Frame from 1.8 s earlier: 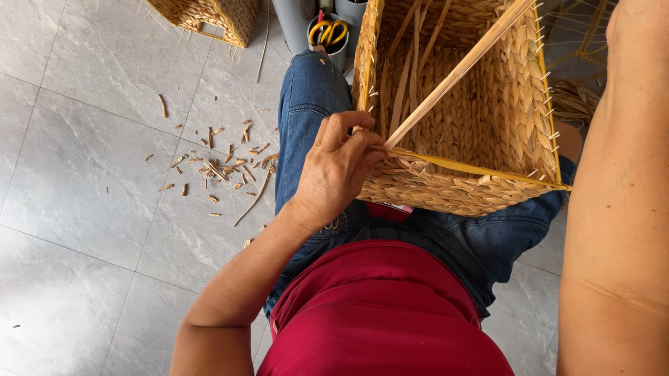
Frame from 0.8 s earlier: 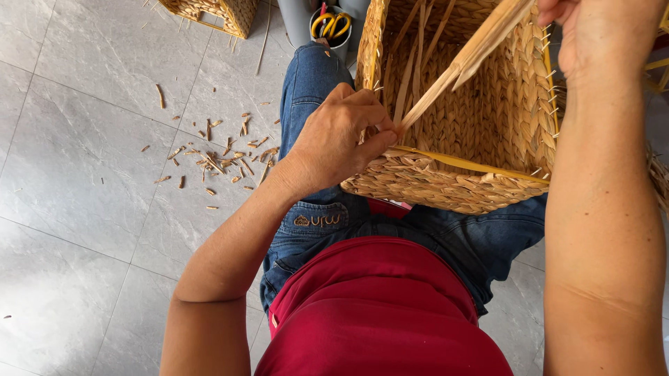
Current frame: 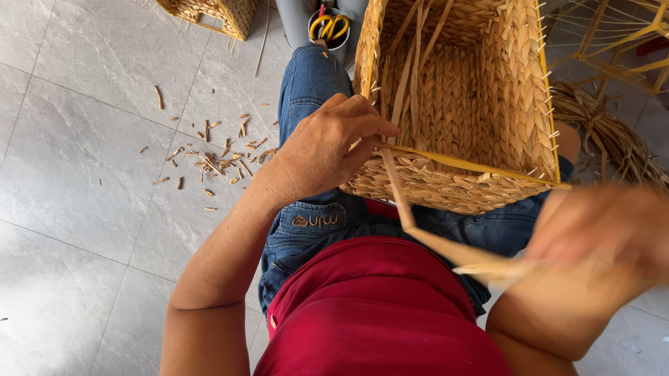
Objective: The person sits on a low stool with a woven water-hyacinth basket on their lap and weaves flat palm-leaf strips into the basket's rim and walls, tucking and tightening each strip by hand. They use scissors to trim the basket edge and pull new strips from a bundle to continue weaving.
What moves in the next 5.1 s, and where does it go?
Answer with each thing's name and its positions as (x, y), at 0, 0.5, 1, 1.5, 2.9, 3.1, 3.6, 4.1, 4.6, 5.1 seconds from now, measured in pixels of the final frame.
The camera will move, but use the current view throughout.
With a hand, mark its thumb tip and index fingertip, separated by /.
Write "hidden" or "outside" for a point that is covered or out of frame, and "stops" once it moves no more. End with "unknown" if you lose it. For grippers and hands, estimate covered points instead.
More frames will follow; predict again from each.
long flat palm-leaf strip: (444, 248) (419, 264) (409, 259) (408, 262) (408, 259) (410, 259) (415, 251) (419, 250) (417, 251) (413, 253)
left hand: (370, 144)/(387, 131) (378, 142)/(374, 137) (384, 137)/(368, 138) (379, 137)/(367, 136) (382, 125)/(372, 120) (376, 129)/(371, 120) (373, 127)/(371, 110) (368, 130)/(373, 110) (371, 152)/(371, 128) (374, 152)/(376, 132)
right hand: (617, 266)/(561, 223) (387, 177)/(382, 176) (379, 162)/(379, 167) (380, 164)/(391, 175) (390, 165)/(399, 161) (391, 158)/(398, 152) (386, 140)/(387, 136) (374, 139)/(379, 133) (383, 134)/(387, 133) (395, 184)/(396, 187)

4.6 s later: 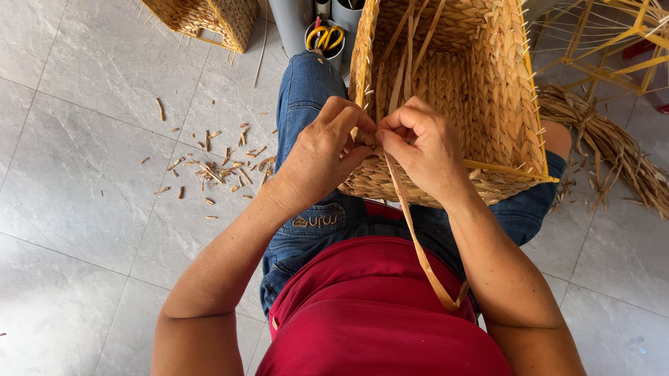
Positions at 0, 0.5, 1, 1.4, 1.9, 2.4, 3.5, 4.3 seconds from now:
woven water-hyacinth basket with yellow rim: (450, 92) (449, 94) (450, 94) (449, 93) (441, 107) (450, 94) (449, 106) (447, 92)
long flat palm-leaf strip: (417, 247) (413, 249) (437, 248) (483, 27) (405, 79) (458, 43) (411, 56) (434, 260)
left hand: (369, 152)/(369, 128) (371, 152)/(373, 132) (377, 153)/(381, 139) (388, 137)/(377, 141) (385, 134)/(374, 136) (386, 128)/(375, 134) (381, 150)/(379, 134) (387, 136)/(373, 136)
right hand: (380, 135)/(384, 133) (393, 182)/(394, 185) (423, 199)/(415, 213) (554, 17)/(536, 16) (406, 51)/(399, 58) outside (409, 60)/(406, 83) (454, 275)/(445, 270)

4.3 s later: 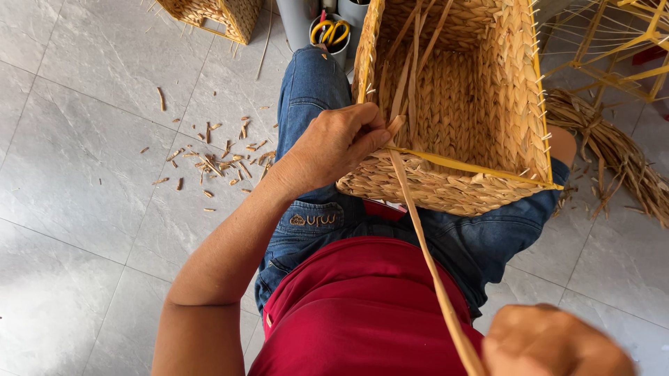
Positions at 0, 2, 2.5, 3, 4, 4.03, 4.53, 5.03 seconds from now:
long flat palm-leaf strip: (431, 265) (488, 42) (458, 46) (486, 66) (426, 59) (425, 58) (417, 85) (385, 269)
left hand: (388, 136)/(374, 136) (408, 135)/(406, 130) (396, 149)/(389, 139) (394, 146)/(386, 139) (393, 145)/(384, 135) (392, 142)/(382, 135) (393, 137)/(377, 135) (394, 137)/(379, 135)

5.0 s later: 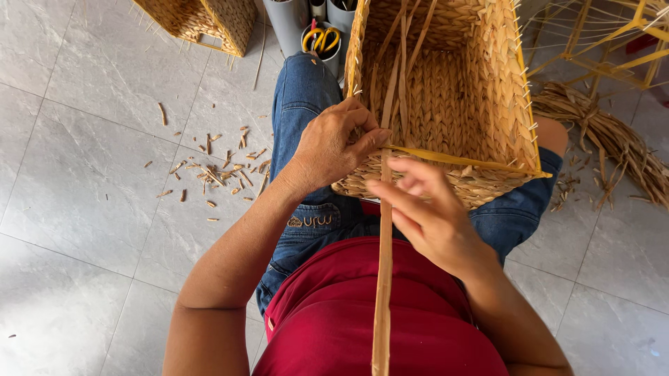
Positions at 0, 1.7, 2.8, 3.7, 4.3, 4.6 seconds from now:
long flat palm-leaf strip: (384, 266) (474, 33) (412, 68) (397, 87) (393, 81) (434, 264)
left hand: (385, 135)/(371, 135) (386, 139)/(386, 135) (381, 152)/(380, 129) (381, 139)/(377, 136) stops

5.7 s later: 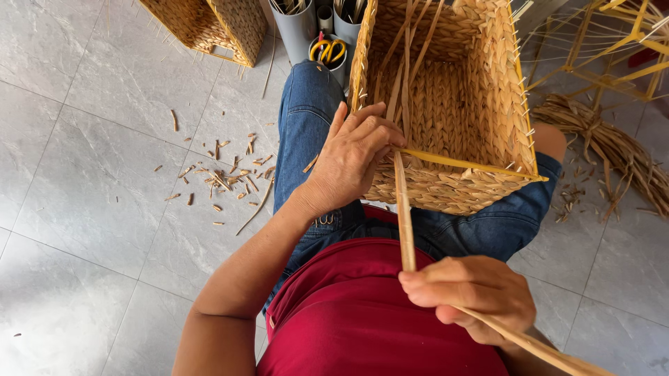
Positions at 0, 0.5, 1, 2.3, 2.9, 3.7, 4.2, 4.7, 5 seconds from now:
long flat palm-leaf strip: (410, 266) (407, 45) (469, 51) (396, 89) (444, 267) (431, 244) (472, 70) (457, 62) (433, 81)
left hand: (384, 154)/(397, 142) (394, 142)/(389, 141) (404, 144)/(396, 141) (386, 140)/(381, 139) (393, 137)/(383, 138) (387, 150)/(393, 148) (400, 157)/(395, 143) (395, 157)/(390, 147) (394, 156)/(388, 143)

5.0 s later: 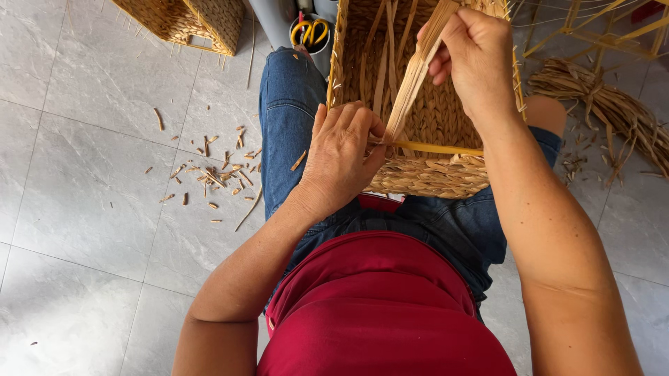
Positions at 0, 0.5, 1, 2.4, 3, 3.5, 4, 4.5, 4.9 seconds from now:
long flat palm-leaf strip: (420, 63) (400, 72) (403, 87) (556, 122) (420, 109) (410, 133) (416, 170) (463, 75) (410, 155)
left hand: (383, 146)/(377, 134) (379, 155)/(376, 128) (389, 131)/(378, 132) (393, 142)/(396, 136) (401, 134)/(392, 133) (389, 145)/(396, 134) (393, 150)/(401, 135) (411, 130)/(398, 127) (400, 153)/(407, 138)
right hand: (444, 11)/(422, 31) (412, 41)/(403, 59) (399, 154)/(407, 137) (516, 117)/(496, 113) (421, 177)/(423, 146) (396, 152)/(389, 153) (430, 186)/(421, 195) (436, 168)/(428, 151) (417, 165)/(411, 155)

